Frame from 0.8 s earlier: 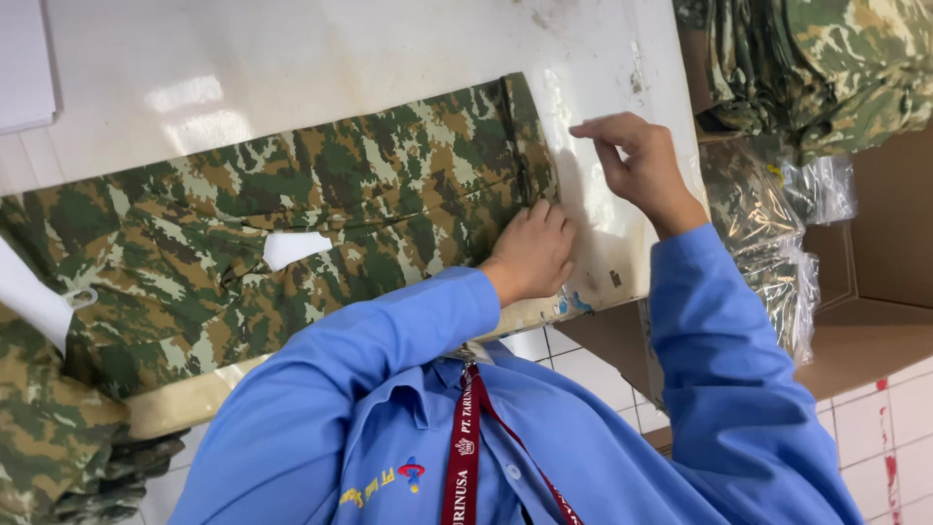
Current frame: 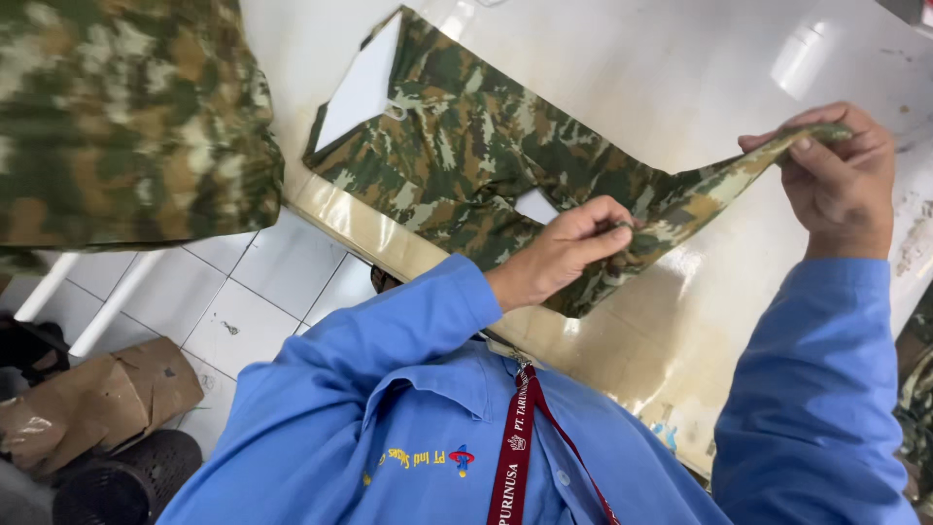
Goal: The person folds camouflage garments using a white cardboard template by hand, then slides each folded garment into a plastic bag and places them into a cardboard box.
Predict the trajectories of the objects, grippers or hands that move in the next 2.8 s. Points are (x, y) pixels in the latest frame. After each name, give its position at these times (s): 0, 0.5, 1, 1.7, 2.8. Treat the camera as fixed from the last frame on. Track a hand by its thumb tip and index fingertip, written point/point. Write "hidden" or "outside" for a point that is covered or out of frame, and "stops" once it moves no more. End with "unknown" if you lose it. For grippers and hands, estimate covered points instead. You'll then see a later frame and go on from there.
camouflage shirt with white cardboard insert: (532, 168) (529, 110) (646, 46) outside outside
left hand: (627, 243)/(627, 250) (460, 106)/(455, 107) (573, 35)/(578, 28) outside outside
right hand: (792, 152)/(794, 139) (537, 8)/(539, 7) outside outside outside

